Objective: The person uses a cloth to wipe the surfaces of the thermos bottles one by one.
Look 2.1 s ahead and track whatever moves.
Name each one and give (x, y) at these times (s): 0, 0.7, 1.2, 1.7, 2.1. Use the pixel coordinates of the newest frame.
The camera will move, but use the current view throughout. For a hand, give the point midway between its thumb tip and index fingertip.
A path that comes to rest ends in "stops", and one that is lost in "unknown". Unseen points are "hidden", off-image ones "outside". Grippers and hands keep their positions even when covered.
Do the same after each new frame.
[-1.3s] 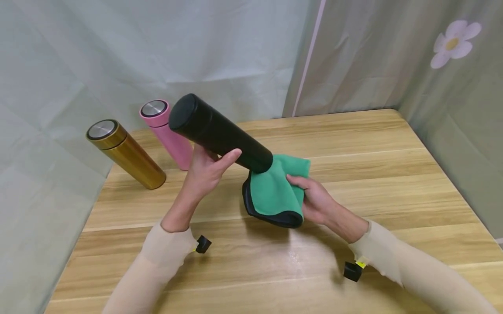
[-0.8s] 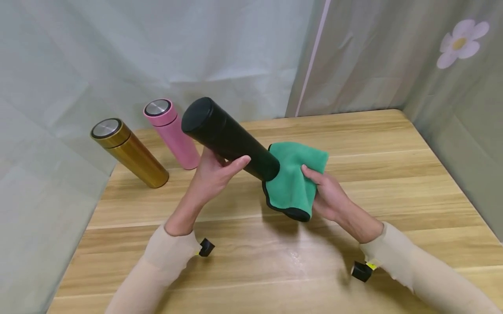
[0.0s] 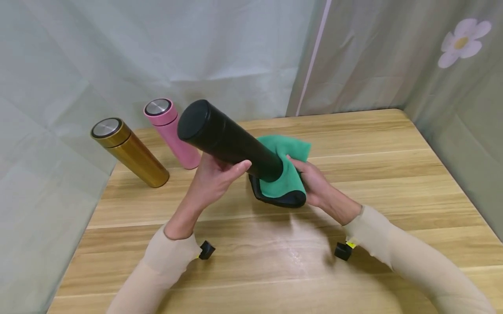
black thermos bottle: (231, 142) (228, 137) (233, 134) (239, 129) (237, 127)
green cloth with black edging: (284, 173) (268, 183) (271, 190) (286, 188) (309, 188)
left hand: (238, 152) (235, 144) (238, 139) (242, 132) (238, 127)
right hand: (275, 159) (267, 171) (270, 179) (285, 177) (299, 179)

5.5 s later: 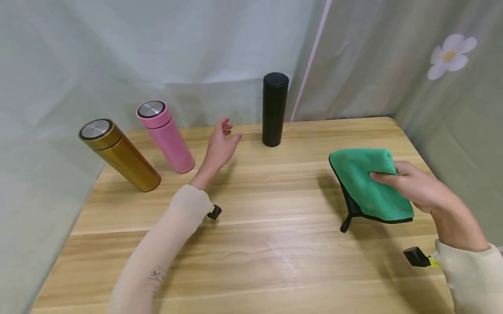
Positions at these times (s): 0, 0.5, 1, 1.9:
green cloth with black edging: (369, 185) (368, 180) (377, 174) (374, 172)
left hand: (227, 124) (195, 140) (154, 143) (157, 132)
right hand: (360, 173) (361, 169) (371, 162) (368, 159)

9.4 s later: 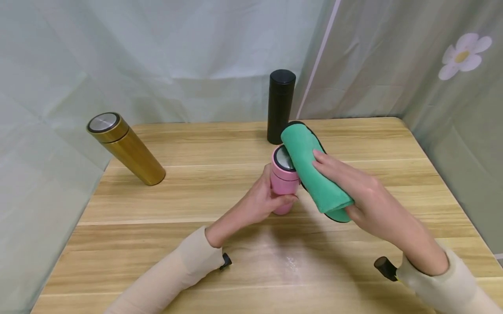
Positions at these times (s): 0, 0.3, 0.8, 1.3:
green cloth with black edging: (315, 171) (308, 175) (281, 173) (280, 160)
pink thermos bottle: (284, 181) (279, 184) (281, 194) (283, 205)
right hand: (321, 179) (313, 189) (283, 185) (277, 165)

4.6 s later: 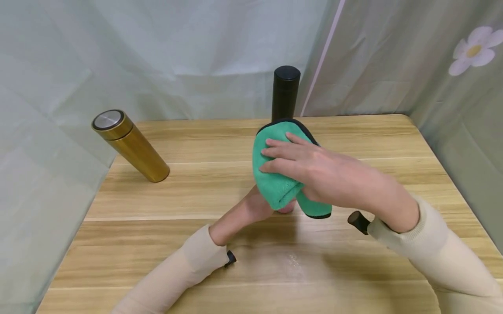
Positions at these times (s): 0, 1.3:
green cloth with black edging: (284, 166) (323, 161)
pink thermos bottle: (288, 208) (291, 177)
right hand: (278, 171) (313, 152)

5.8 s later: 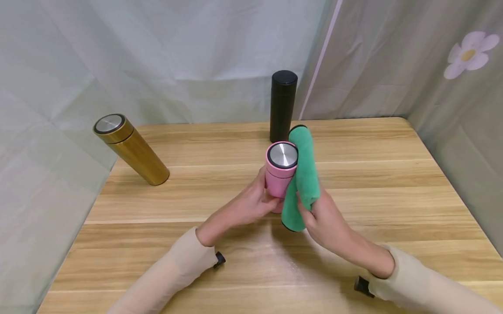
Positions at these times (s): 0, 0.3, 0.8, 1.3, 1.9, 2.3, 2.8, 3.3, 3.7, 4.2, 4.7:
green cloth with black edging: (303, 178) (301, 182) (298, 200) (296, 207) (306, 197) (314, 188) (320, 180) (310, 178) (300, 179) (295, 182) (291, 195)
right hand: (286, 185) (286, 192) (285, 199) (285, 207) (299, 181) (306, 178) (312, 170) (297, 171) (282, 178) (281, 186) (275, 192)

